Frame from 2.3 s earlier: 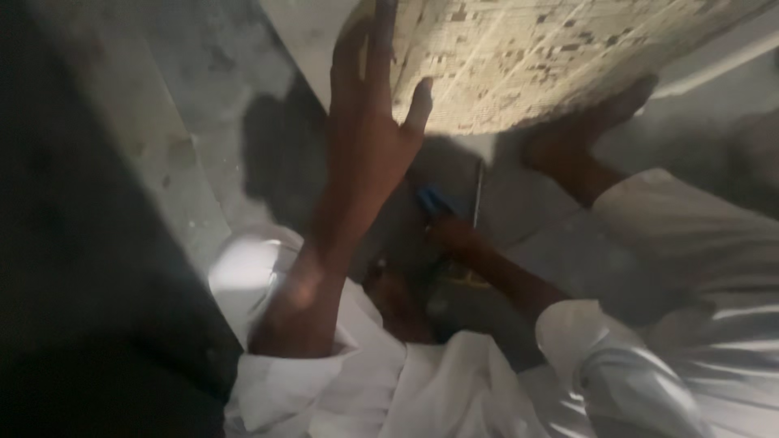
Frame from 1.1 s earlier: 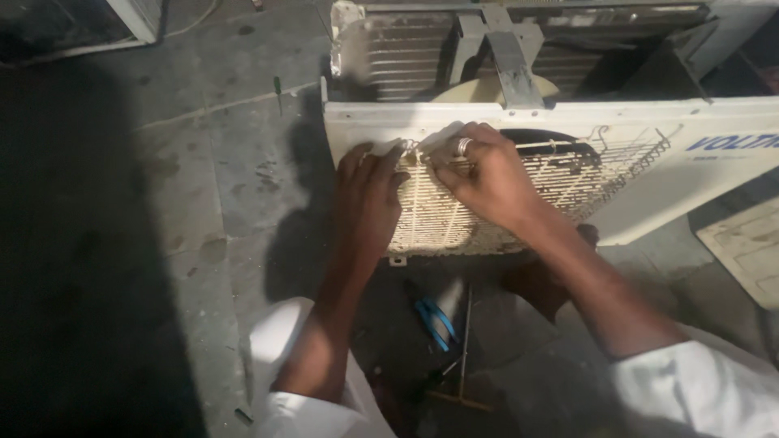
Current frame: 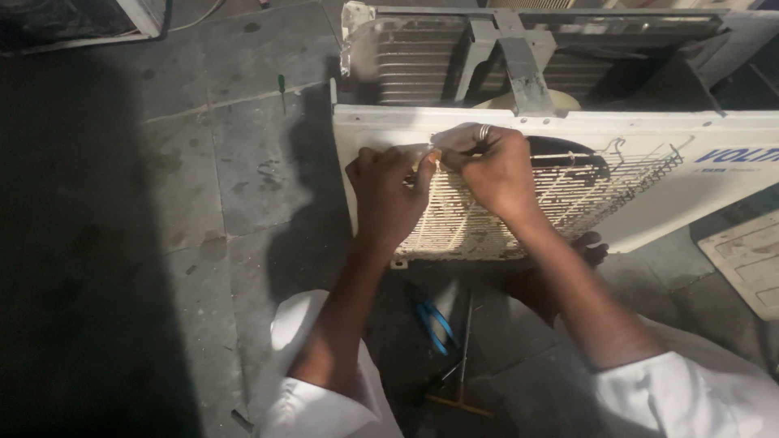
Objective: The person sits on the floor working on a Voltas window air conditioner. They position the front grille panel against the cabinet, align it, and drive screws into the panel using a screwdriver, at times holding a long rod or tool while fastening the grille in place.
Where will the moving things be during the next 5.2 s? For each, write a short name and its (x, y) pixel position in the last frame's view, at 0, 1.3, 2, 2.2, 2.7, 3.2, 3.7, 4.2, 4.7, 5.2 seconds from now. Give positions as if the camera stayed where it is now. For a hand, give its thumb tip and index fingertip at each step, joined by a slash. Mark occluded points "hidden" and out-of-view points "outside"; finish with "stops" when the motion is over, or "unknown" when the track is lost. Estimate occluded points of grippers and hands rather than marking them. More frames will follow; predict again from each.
cream wire fan grille: (517, 204) (475, 215) (480, 214) (478, 214) (479, 210) (477, 209) (479, 211) (475, 214) stops
green-handled screwdriver: (436, 382) (436, 382) (436, 382) (436, 382) (436, 382) (436, 382) (447, 373) (454, 324) (458, 226) (452, 212)
left hand: (431, 165)/(423, 160) (421, 152)/(419, 144) (425, 151)/(423, 140) (424, 151)/(423, 139) (428, 147)/(401, 140) (424, 147)/(347, 128) (424, 150)/(355, 142) stops
right hand: (442, 153)/(441, 144) (430, 157)/(456, 158) (442, 150)/(464, 160) (440, 150)/(465, 154) (493, 233)/(503, 230) (450, 371)/(457, 375) (429, 373)/(433, 373) (447, 326)/(457, 324) (453, 239)/(463, 238) (451, 229)/(459, 212)

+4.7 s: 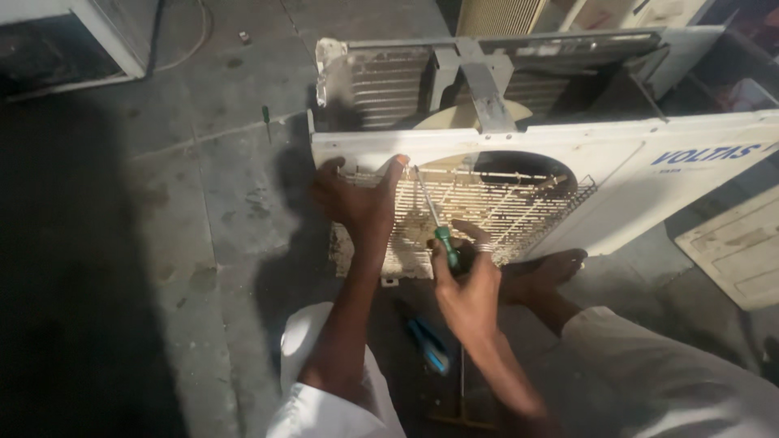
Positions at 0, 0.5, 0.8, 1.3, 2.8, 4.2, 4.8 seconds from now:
green-handled screwdriver: (442, 234) (435, 220) (432, 219) (424, 219) (410, 223) stops
small metal screw: (414, 167) (408, 161) (406, 159) (407, 158) (403, 159) stops
left hand: (400, 161)/(337, 160) (400, 160)/(338, 159) (400, 161)/(338, 160) (402, 159)/(339, 157) (404, 183)/(425, 193) (400, 173)/(428, 178) (405, 171)/(425, 178)
right hand: (438, 248)/(447, 246) (435, 238)/(441, 221) (432, 236)/(438, 227) (427, 230)/(426, 226) (428, 208)/(401, 224) (422, 223)/(423, 215) (419, 232)/(414, 212)

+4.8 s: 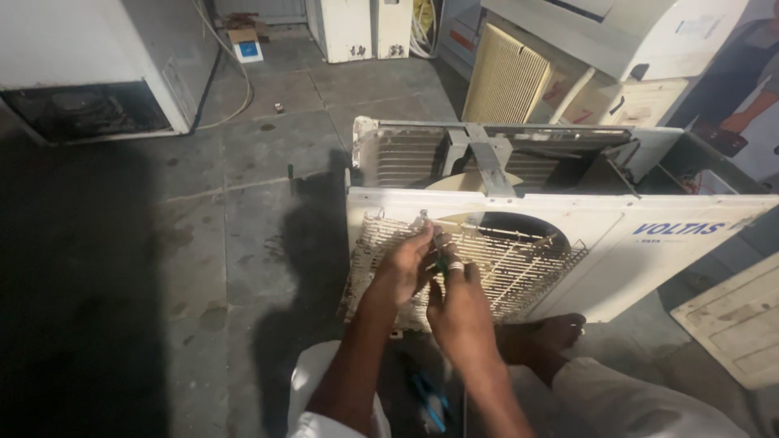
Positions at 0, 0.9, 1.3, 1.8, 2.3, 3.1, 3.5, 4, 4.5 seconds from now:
cream wire fan grille: (458, 275) (457, 273) (455, 273) (456, 277) (455, 272) (491, 266) (480, 274) stops
green-handled screwdriver: (441, 257) (433, 269) (438, 259) (438, 260) (437, 258) (439, 259) (444, 257) (497, 366) outside
left hand: (426, 224)/(442, 232) (424, 229)/(444, 231) (421, 228)/(439, 229) (423, 228)/(442, 230) (390, 211)/(369, 209) (387, 219)/(366, 223) (388, 214)/(371, 226) (388, 219)/(372, 228) (384, 226)/(366, 225)
right hand: (439, 274)/(434, 257) (427, 270)/(422, 260) (433, 266)/(427, 251) (438, 263)/(432, 259) (432, 280)/(434, 267) (435, 266)/(438, 250) (438, 262)/(441, 257) (488, 360)/(485, 358) (451, 429)/(454, 437)

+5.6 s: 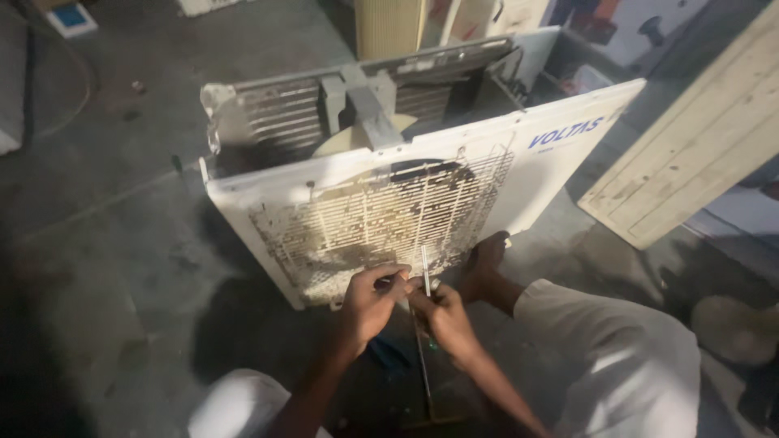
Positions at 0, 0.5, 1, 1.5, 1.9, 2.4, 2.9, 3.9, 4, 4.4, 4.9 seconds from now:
green-handled screwdriver: (428, 292) (438, 257) (440, 252) (448, 254) (451, 255) (446, 253) (493, 216) (501, 198) stops
small metal screw: hidden hidden (380, 209) (393, 217) (400, 218) (408, 211) (471, 158) (472, 145) stops
left hand: (407, 279)/(409, 271) (400, 261)/(412, 260) (375, 215)/(387, 210) (385, 216)/(391, 212) (386, 214)/(396, 213) (394, 203)/(411, 205) (431, 185)/(419, 169) (411, 183)/(406, 173) stops
right hand: (412, 294)/(411, 305) (419, 273)/(431, 263) (444, 266)/(438, 246) (453, 267)/(448, 252) (455, 269)/(450, 248) (452, 263)/(442, 248) (497, 227)/(492, 210) (502, 208)/(498, 189) stops

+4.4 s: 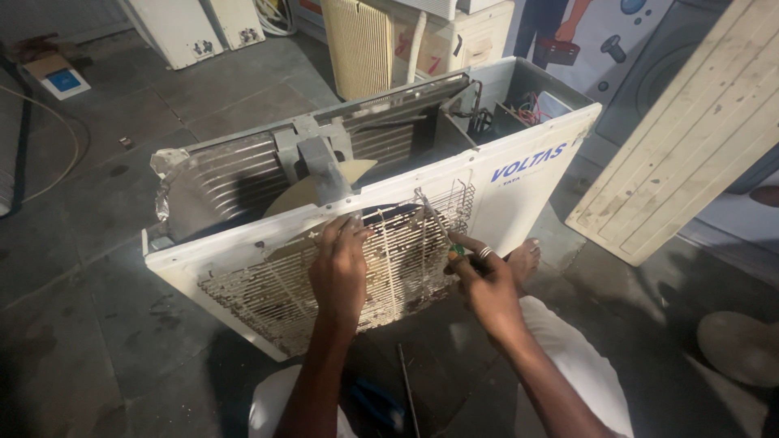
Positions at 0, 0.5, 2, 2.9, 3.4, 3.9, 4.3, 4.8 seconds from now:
cream wire fan grille: (347, 271) (346, 271) (344, 276) (343, 277) (341, 279) (337, 277) (337, 281) (337, 285)
green-handled screwdriver: (453, 245) (451, 245) (437, 247) (438, 242) (448, 240) stops
left hand: (359, 235)/(354, 224) (360, 235)/(355, 225) (357, 236)/(354, 223) (360, 237)/(353, 223) (360, 237)/(351, 224) (357, 253)/(345, 239) (350, 270)/(337, 254) (341, 277)/(329, 262)
right hand: (453, 258)/(451, 237) (450, 254)/(449, 234) (451, 237)/(440, 259) (437, 238)/(435, 268) (439, 240)/(453, 234) (440, 242)/(453, 229) (448, 247)/(438, 249) (451, 237)/(436, 243)

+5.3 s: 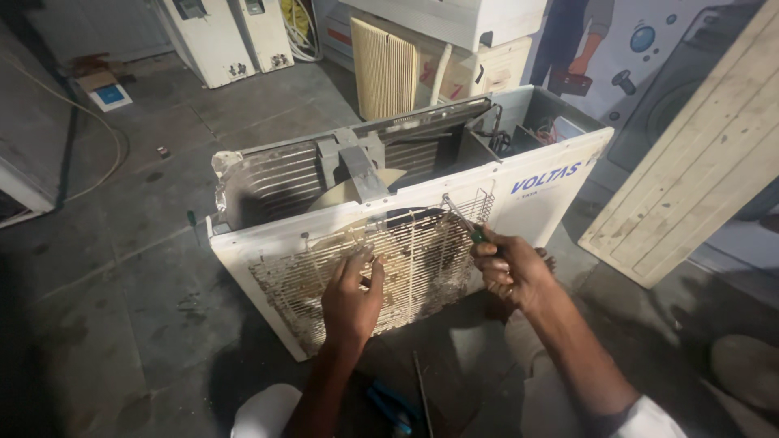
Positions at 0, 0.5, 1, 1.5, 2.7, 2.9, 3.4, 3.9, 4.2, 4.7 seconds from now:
green-handled screwdriver: (475, 231) (471, 232) (470, 226) (472, 230) (471, 230) (471, 235) (471, 230) (472, 230) (468, 245) (448, 304)
left hand: (380, 262)/(370, 251) (398, 229)/(368, 200) (414, 226)/(371, 192) (399, 228)/(340, 205) (394, 230)/(343, 206) (395, 234)/(342, 210) (391, 232)/(348, 203) (391, 233)/(348, 204) (383, 244)/(343, 207) (297, 299)/(261, 295)
right hand: (479, 231)/(475, 249) (476, 251)/(475, 242) (469, 225)/(464, 241) (470, 241)/(476, 242) (467, 234)/(470, 231) (480, 228)/(480, 249) (477, 257)/(474, 227) (474, 230)/(467, 244) (461, 246)/(457, 240) (449, 316)/(448, 301)

